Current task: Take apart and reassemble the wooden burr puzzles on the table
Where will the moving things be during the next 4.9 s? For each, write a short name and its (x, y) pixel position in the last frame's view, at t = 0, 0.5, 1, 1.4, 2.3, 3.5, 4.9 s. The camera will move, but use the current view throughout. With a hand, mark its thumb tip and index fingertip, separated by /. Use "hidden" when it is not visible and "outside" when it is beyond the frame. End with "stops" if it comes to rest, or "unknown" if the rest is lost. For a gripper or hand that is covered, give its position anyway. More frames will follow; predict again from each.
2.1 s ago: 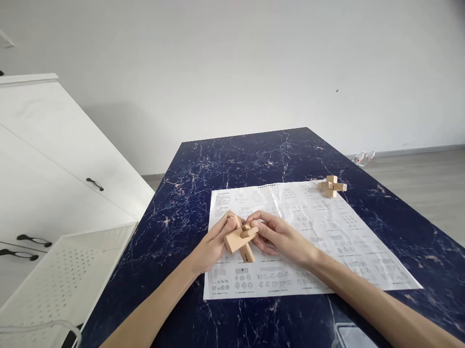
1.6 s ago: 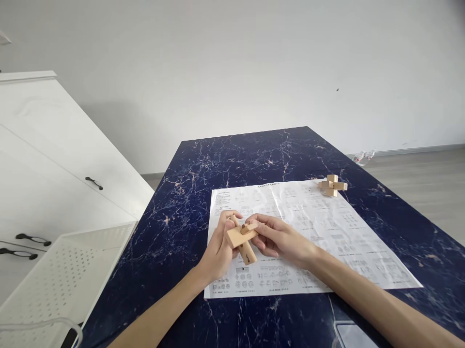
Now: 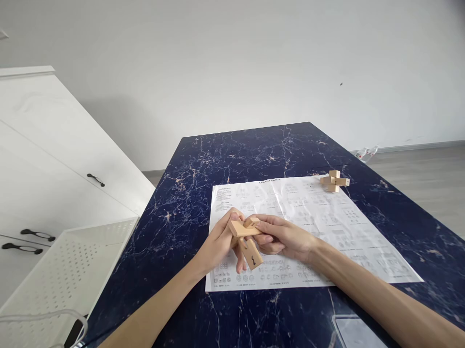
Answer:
large wooden cross puzzle of flat slats: (246, 238) (244, 238) (239, 237) (239, 234) (245, 229) (249, 229) (374, 206)
left hand: (239, 214)/(244, 230) (239, 212)/(241, 230) (236, 211)/(239, 229) (236, 210)/(245, 222) (233, 208)/(249, 211) (228, 202)/(237, 202) (241, 217)/(241, 222)
right hand: (252, 223)/(249, 233) (252, 223)/(250, 234) (249, 221)/(247, 224) (250, 218)/(249, 222) (249, 216)/(248, 221) (257, 211)/(261, 220) (312, 213)/(317, 218)

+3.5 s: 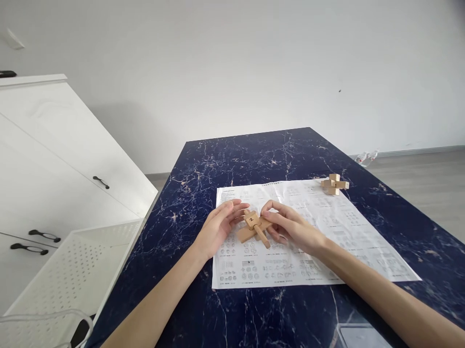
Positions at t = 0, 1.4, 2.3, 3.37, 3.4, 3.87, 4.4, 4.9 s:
large wooden cross puzzle of flat slats: (254, 228) (374, 207) stops
left hand: (234, 202)/(243, 203) (246, 217)/(247, 221) (254, 234)/(257, 239) (257, 232)/(256, 234) (257, 232)/(256, 234) (254, 232)/(255, 234) stops
right hand: (263, 211)/(266, 220) (314, 213)/(319, 218) (277, 206)/(281, 213) (283, 206)/(284, 212) (283, 206)/(284, 212) (284, 206)/(284, 212) (284, 205)/(284, 212) (295, 196)/(292, 190)

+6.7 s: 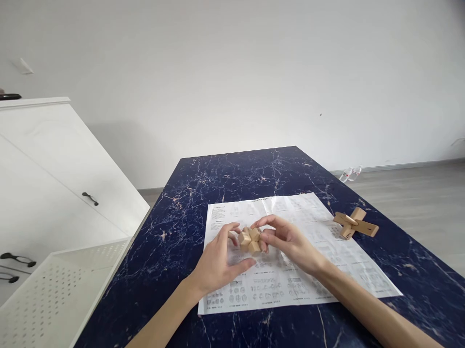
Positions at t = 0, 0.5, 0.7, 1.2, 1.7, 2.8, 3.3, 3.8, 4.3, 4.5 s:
small wooden burr puzzle of square bars: (251, 240) (242, 250) (244, 257) (245, 259) (247, 253) (245, 247) (249, 259) (247, 257) (246, 253) (245, 251)
left hand: (254, 263)/(242, 228) (247, 254)/(246, 238) (251, 260)/(247, 258) (252, 268)/(248, 251) (258, 277)/(253, 237) (253, 265)/(246, 234) (257, 278)/(252, 239) (257, 276)/(247, 242) (259, 269)/(247, 247) (259, 270)/(248, 243)
right hand: (263, 234)/(258, 229) (256, 250)/(254, 246) (250, 257)/(262, 266) (251, 259)/(262, 268) (253, 257)/(263, 258) (256, 257)/(264, 259) (256, 248)/(265, 267) (257, 250)/(259, 265) (256, 246)/(261, 263) (255, 244)/(261, 262)

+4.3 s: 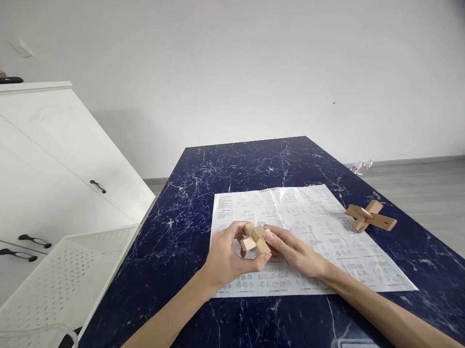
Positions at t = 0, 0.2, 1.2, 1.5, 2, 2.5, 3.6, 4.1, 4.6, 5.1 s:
small wooden burr puzzle of square bars: (256, 241) (255, 239) (270, 260) (265, 250) (266, 252) (268, 254) (261, 241) (255, 237) stops
left hand: (267, 257)/(255, 235) (268, 258)/(256, 232) (274, 271)/(280, 238) (272, 266)/(269, 230) (273, 267)/(272, 232) (272, 268)/(273, 235) (267, 264)/(265, 226) (267, 260)/(261, 221) stops
right hand: (265, 234)/(269, 252) (264, 232)/(269, 250) (260, 239)/(283, 254) (258, 232)/(279, 255) (260, 231)/(281, 258) (260, 234)/(282, 263) (262, 223)/(283, 252) (262, 229)/(282, 248) stops

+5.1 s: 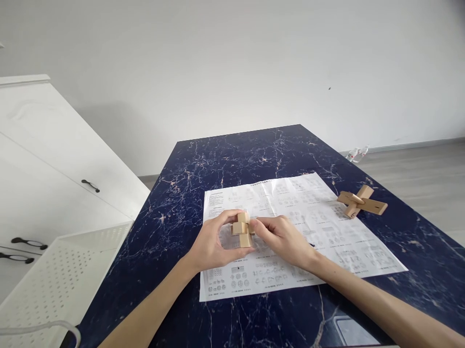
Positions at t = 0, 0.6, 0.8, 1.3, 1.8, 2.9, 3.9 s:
small wooden burr puzzle of square bars: (243, 229) (255, 232) (255, 230) (255, 231) (252, 233) (252, 234) (253, 238)
left hand: (253, 252)/(247, 216) (250, 245)/(251, 211) (242, 236)/(251, 219) (247, 243)/(248, 223) (247, 238)/(248, 228) (244, 240)/(248, 235) (251, 234)/(262, 231)
right hand: (249, 220)/(269, 239) (252, 229)/(248, 235) (256, 244)/(242, 213) (249, 248)/(246, 212) (245, 249)/(247, 216) (244, 253)/(245, 220) (243, 259)/(246, 223)

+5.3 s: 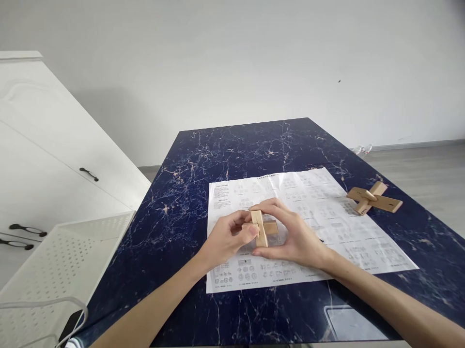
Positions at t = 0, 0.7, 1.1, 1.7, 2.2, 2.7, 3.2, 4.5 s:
small wooden burr puzzle of square bars: (260, 230) (255, 230) (255, 231) (257, 234) (259, 229) (260, 229) (265, 231) (254, 214)
left hand: (262, 228)/(262, 226) (268, 247)/(257, 215) (269, 248)/(256, 215) (271, 255)/(261, 221) (260, 225)/(263, 225) (261, 225)/(264, 225) (263, 224)/(265, 223) (265, 228)/(261, 224)
right hand: (254, 254)/(250, 213) (257, 227)/(258, 225) (258, 225)/(259, 227) (261, 235)/(261, 233) (257, 244)/(247, 209) (255, 251)/(250, 213) (258, 256)/(257, 209) (265, 214)/(269, 227)

